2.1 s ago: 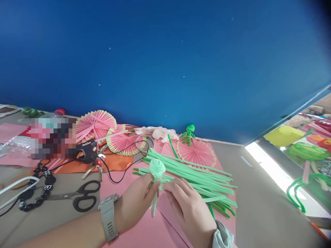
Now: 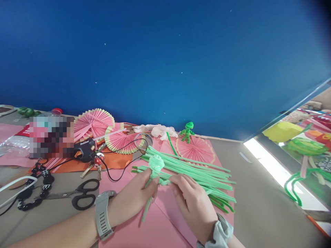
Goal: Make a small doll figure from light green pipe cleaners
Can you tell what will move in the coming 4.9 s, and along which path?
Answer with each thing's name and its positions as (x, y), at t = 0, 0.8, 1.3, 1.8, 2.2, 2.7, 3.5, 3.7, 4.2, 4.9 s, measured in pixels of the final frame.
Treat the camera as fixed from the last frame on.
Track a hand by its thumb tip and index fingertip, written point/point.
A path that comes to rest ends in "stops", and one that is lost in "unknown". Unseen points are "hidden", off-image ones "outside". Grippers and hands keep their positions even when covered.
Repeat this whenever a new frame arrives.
light green pipe cleaner doll: (155, 173) (152, 173) (156, 174) (155, 172) (154, 174) (158, 176) (155, 171) (162, 180) (153, 171) (151, 170)
left hand: (160, 177)/(156, 188) (158, 172)/(154, 192) (160, 175)/(156, 190) (158, 175)/(153, 185) (159, 173)/(155, 188) (159, 179)/(160, 185) (159, 175)/(156, 187) (163, 184)/(161, 196) (158, 175)/(157, 185) (156, 172)/(155, 184)
right hand: (174, 184)/(169, 186) (170, 183)/(167, 188) (175, 179)/(172, 185) (174, 184)/(170, 188) (167, 191)/(165, 198) (169, 191)/(164, 193) (168, 192)/(163, 194) (173, 187)/(170, 193) (165, 191)/(162, 196) (164, 193)/(160, 196)

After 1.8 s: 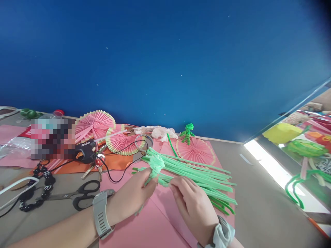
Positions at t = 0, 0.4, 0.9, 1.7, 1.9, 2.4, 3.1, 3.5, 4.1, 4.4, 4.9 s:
light green pipe cleaner doll: (155, 173) (154, 175) (159, 177) (155, 172) (162, 181) (154, 172) (151, 171) (162, 185) (153, 172) (159, 176) (165, 188)
left hand: (159, 176)/(153, 186) (159, 174)/(155, 189) (160, 180)/(160, 187) (160, 176)/(156, 188) (164, 186)/(161, 197) (159, 176)/(158, 186) (156, 174)/(155, 185) (163, 190)/(163, 203) (158, 175)/(158, 187) (157, 178)/(158, 188) (167, 190)/(172, 205)
right hand: (175, 186)/(170, 189) (168, 193)/(165, 199) (170, 192)/(164, 195) (169, 193)/(164, 195) (173, 188)/(170, 194) (165, 193)/(163, 197) (165, 195)/(160, 197) (173, 187)/(169, 191) (165, 186)/(164, 191) (167, 196)/(159, 195) (171, 180)/(174, 188)

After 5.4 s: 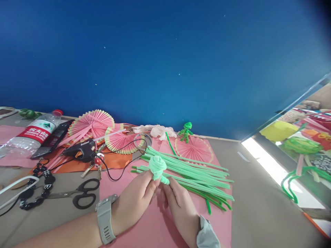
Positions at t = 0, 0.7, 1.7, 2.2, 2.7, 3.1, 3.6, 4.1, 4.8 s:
light green pipe cleaner doll: (158, 174) (155, 172) (162, 184) (155, 183) (153, 175) (155, 176) (158, 177) (160, 179) (164, 186)
left hand: (157, 178)/(158, 186) (153, 177)/(156, 179) (165, 189)/(168, 196) (162, 186)/(163, 191) (157, 181)/(161, 189) (156, 187)/(163, 190) (157, 183)/(159, 186) (158, 184)/(161, 188) (155, 189)/(164, 191)
right hand: (165, 183)/(164, 195) (159, 187)/(164, 201) (167, 180)/(168, 189) (166, 185)/(165, 194) (169, 188)/(159, 178) (167, 187)/(157, 176) (166, 185)/(158, 179) (164, 185)/(157, 181) (166, 190)/(165, 194)

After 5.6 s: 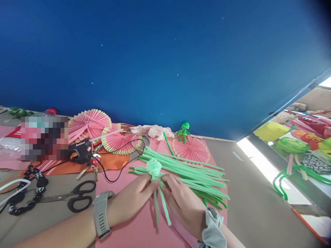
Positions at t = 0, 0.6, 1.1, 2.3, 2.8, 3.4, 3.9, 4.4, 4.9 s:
light green pipe cleaner doll: (155, 176) (156, 180) (157, 177) (158, 182) (158, 181) (160, 180) (162, 180) (163, 180) (170, 176)
left hand: (159, 180)/(162, 187) (153, 191)/(155, 196) (158, 180)/(162, 185) (159, 187)/(162, 191) (156, 196)/(160, 196) (160, 197)/(165, 195) (163, 196)/(165, 194) (161, 183)/(162, 190) (159, 179)/(162, 184)
right hand: (165, 186)/(160, 187) (164, 186)/(159, 191) (164, 187)/(161, 190) (165, 191)/(159, 187) (164, 191)/(162, 192) (166, 187)/(168, 199) (168, 185)/(168, 194) (169, 186)/(167, 192) (167, 181)/(164, 172)

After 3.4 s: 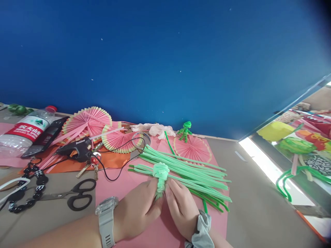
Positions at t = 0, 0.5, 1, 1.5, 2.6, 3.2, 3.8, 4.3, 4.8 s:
light green pipe cleaner doll: (161, 180) (163, 179) (164, 179) (171, 176) (169, 174) (165, 177) (165, 178) (170, 177) (172, 179)
left hand: (161, 197)/(166, 195) (164, 196)/(166, 193) (162, 183)/(163, 190) (160, 179)/(163, 183) (157, 184)/(158, 170) (158, 188)/(160, 178) (155, 187)/(158, 189) (157, 181)/(158, 189) (158, 187)/(161, 195)
right hand: (167, 187)/(169, 198) (169, 184)/(169, 194) (170, 185)/(168, 191) (168, 181)/(165, 172) (165, 178)/(159, 173) (165, 186)/(160, 172) (165, 187)/(159, 172) (168, 185)/(161, 172) (167, 182)/(162, 175)

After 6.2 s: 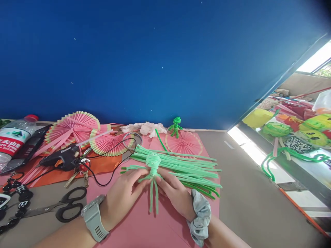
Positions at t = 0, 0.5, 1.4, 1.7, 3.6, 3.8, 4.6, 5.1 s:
light green pipe cleaner doll: (153, 171) (151, 173) (154, 170) (154, 170) (146, 218) (147, 196) (137, 168) (137, 169)
single light green pipe cleaner: hidden hidden hidden hidden hidden hidden (183, 177) (183, 188)
left hand: (148, 180)/(150, 176) (146, 182)/(148, 188) (145, 181)/(152, 177) (144, 179)/(152, 175) (160, 213)/(156, 215) (154, 183)/(157, 192) (146, 171)/(146, 163) (136, 161)/(145, 163)
right hand: (156, 175)/(147, 169) (155, 178)/(148, 172) (158, 175)/(150, 165) (157, 174)/(148, 166) (161, 182)/(161, 181) (163, 167)/(162, 166) (166, 173)/(164, 173) (157, 183)/(153, 184)

